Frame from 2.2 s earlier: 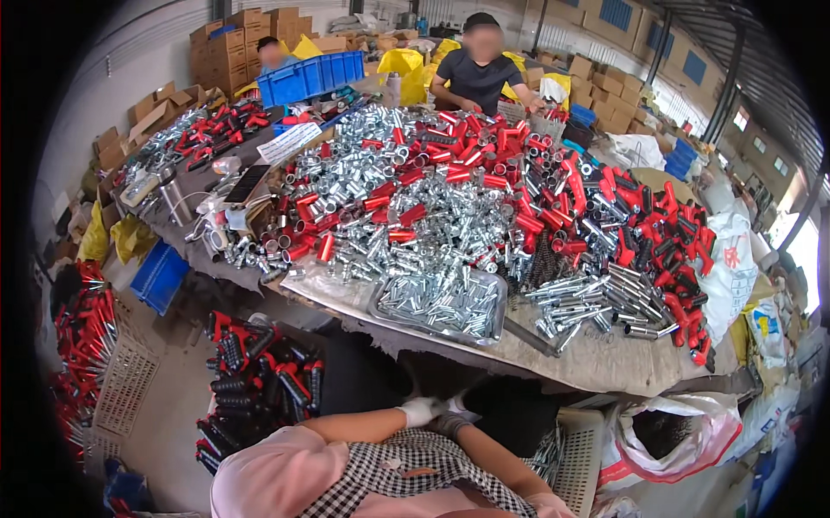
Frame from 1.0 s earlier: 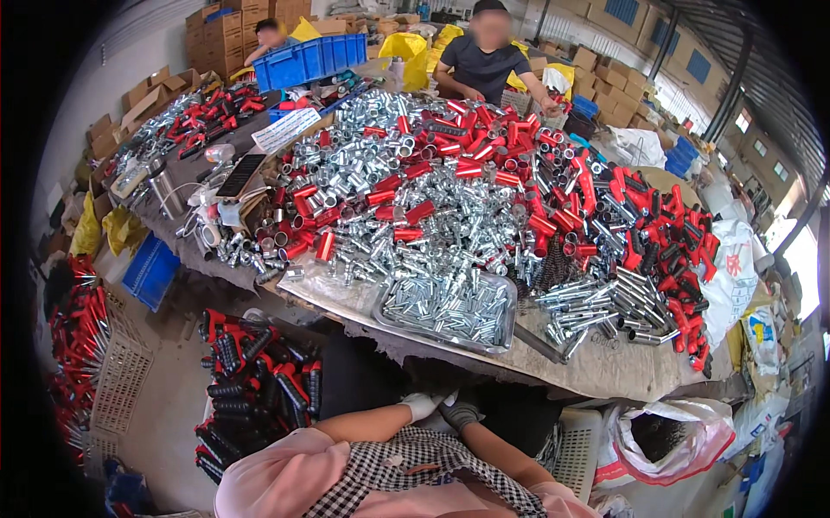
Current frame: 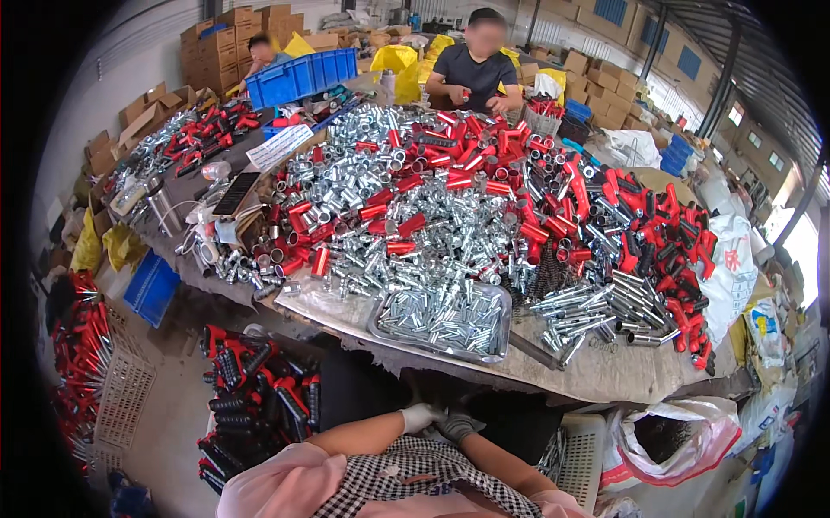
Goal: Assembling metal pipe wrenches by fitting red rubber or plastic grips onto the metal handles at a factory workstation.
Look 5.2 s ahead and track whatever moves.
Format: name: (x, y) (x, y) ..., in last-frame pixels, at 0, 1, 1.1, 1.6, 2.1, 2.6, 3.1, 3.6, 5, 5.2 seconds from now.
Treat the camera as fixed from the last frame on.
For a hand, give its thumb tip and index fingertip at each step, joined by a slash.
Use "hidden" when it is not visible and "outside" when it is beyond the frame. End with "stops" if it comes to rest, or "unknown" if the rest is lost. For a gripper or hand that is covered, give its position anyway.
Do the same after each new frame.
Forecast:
left hand: (447, 417)/(447, 421) (446, 417)/(440, 419) (446, 417)/(439, 419) (441, 416)/(435, 417) (439, 408)/(435, 409) (445, 419)/(446, 423) (445, 418)/(440, 420) (445, 418)/(439, 418) (443, 413)/(436, 415) (441, 411)/(433, 415)

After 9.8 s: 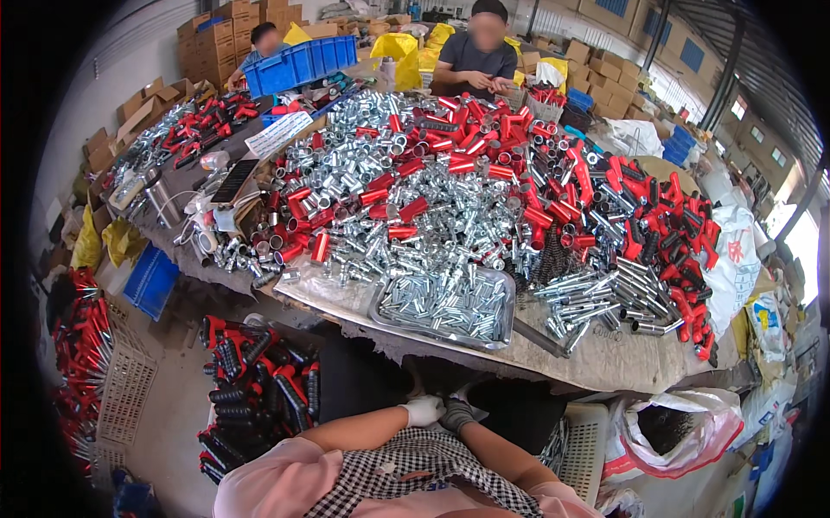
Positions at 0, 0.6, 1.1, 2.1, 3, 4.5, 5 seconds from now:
silver metal tube: hidden hidden hidden hidden hidden (518, 324) (490, 307)
left hand: (445, 409)/(440, 411) (445, 410)/(440, 408) (446, 410)/(441, 409) (440, 414)/(435, 414) (473, 384)/(458, 380) (444, 341)/(436, 342) (466, 311)/(461, 308)

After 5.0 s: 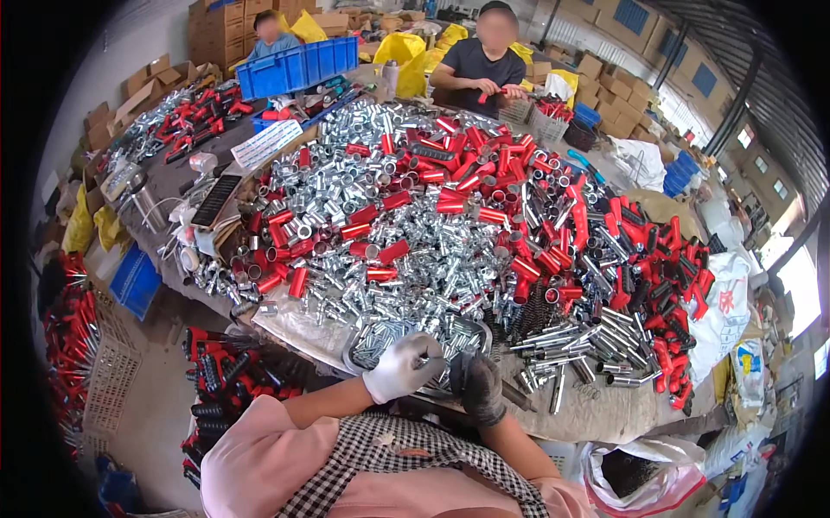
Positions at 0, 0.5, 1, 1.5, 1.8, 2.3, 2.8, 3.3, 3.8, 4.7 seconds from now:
silver metal tube: (463, 363) (463, 348) (439, 346) (416, 343) (415, 341) (414, 355) (408, 354) (408, 354) (410, 356) (419, 350)
left hand: (438, 365)/(434, 362) (434, 362)/(435, 354) (430, 359)/(427, 341) (425, 347)/(424, 333) (424, 348)/(422, 338) (257, 287)/(254, 263) (328, 302)/(325, 281) (343, 306)/(340, 284) (347, 315)/(344, 291) (436, 354)/(442, 333)
right hand: (474, 358)/(456, 367) (472, 357)/(455, 347) (445, 358)/(435, 340) (416, 367)/(417, 342) (414, 366)/(416, 342) (411, 369)/(416, 354) (406, 371)/(412, 354) (406, 369)/(411, 356) (406, 370)/(411, 357) (417, 366)/(420, 342)

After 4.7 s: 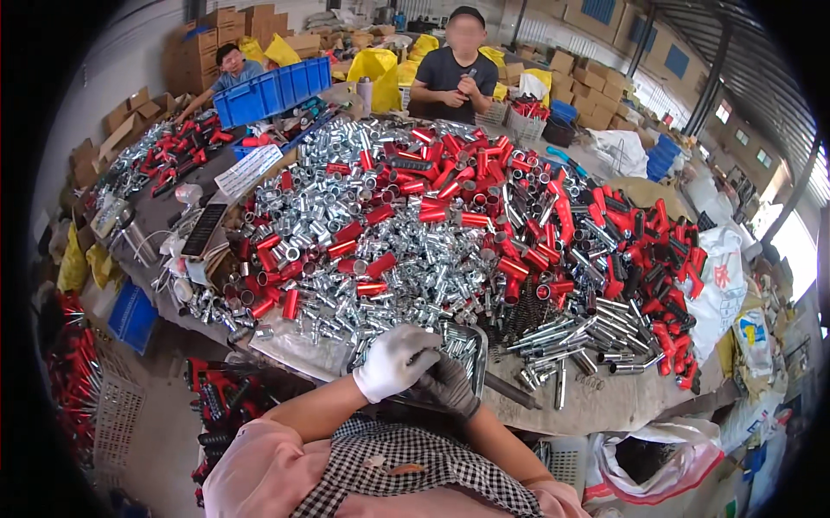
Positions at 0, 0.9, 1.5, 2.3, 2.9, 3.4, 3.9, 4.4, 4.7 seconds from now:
silver metal tube: (415, 359) (401, 348) (409, 358) (418, 347) stops
left hand: (432, 361)/(435, 340) (394, 338)/(391, 324) (406, 351)/(397, 343) stops

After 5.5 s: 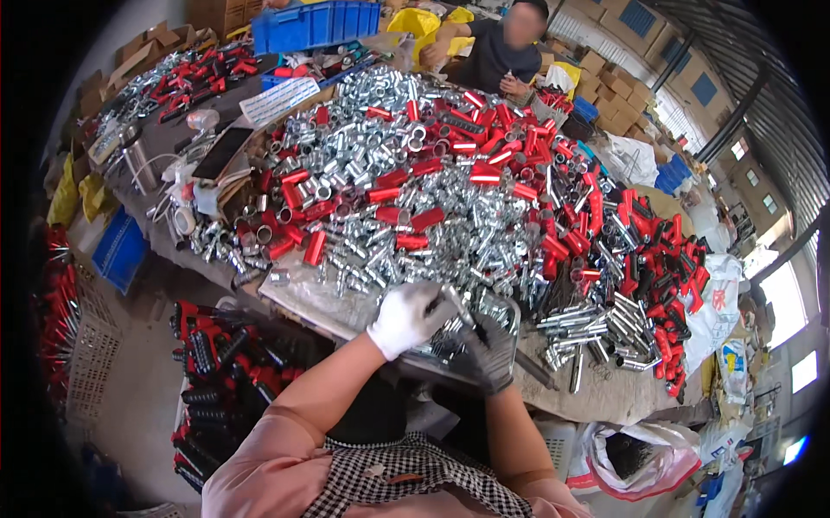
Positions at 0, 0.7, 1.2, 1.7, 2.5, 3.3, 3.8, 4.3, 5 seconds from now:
left hand: (451, 305)/(437, 304) (454, 300)/(441, 296) (450, 296)/(440, 293) (451, 298)/(441, 295) (450, 299)/(440, 293) (432, 297)/(445, 278) stops
right hand: (460, 331)/(471, 316) (465, 314)/(473, 303) (462, 313)/(471, 303) (464, 311)/(473, 301) (464, 314)/(474, 301) (455, 325)/(463, 313) (448, 329)/(460, 313) stops

